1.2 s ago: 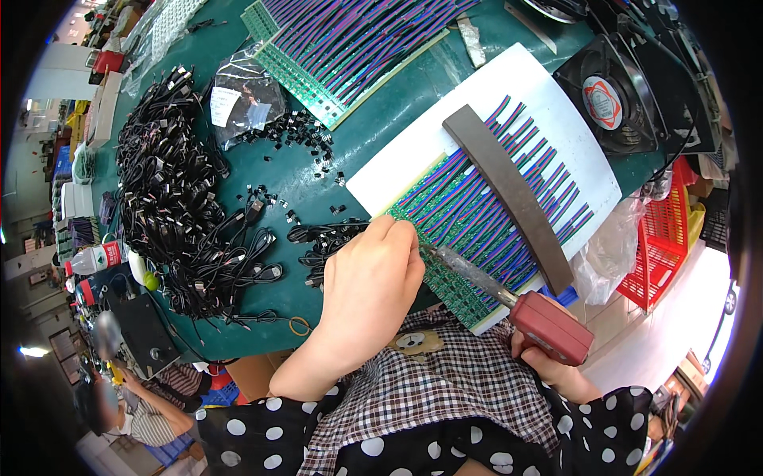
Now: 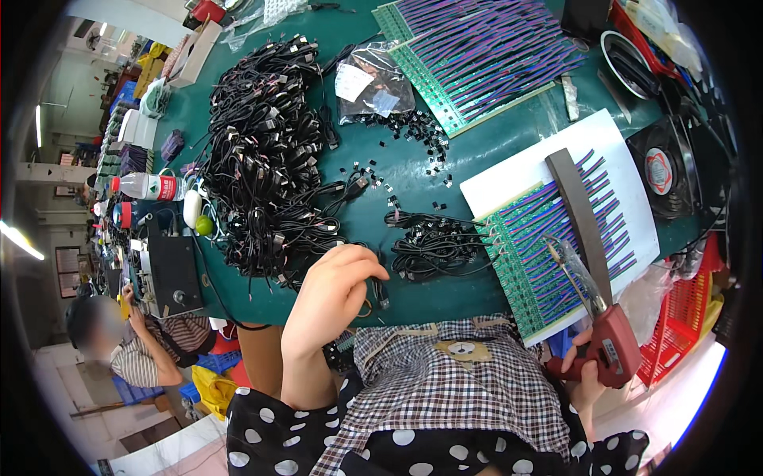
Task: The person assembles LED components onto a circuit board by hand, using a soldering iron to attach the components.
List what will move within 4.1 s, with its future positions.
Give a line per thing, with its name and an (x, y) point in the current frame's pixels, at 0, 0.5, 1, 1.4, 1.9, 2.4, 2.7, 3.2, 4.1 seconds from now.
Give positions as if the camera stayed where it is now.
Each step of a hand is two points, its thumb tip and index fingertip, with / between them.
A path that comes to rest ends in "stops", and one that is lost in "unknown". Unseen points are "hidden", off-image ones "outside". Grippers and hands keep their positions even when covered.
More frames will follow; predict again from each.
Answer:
red soldering gun: (609, 336) (612, 338) (599, 318) (589, 313) (587, 316) (588, 345) (581, 354) stops
coiled black USB cable: (378, 283) (372, 250) (473, 337) (498, 339) (498, 349) (414, 259) stops
left hand: (359, 280)/(379, 271) (395, 243)/(393, 231) (502, 352)/(506, 345) (521, 355)/(521, 349) (519, 344)/(522, 337) (490, 267)/(489, 264) stops
right hand: (591, 366)/(594, 326) (591, 366)/(594, 328) (536, 360)/(560, 318) (532, 352)/(556, 313) (536, 346)/(559, 305) (551, 370)/(572, 321) (551, 376)/(566, 330) (544, 379)/(562, 334) (555, 383)/(571, 333)

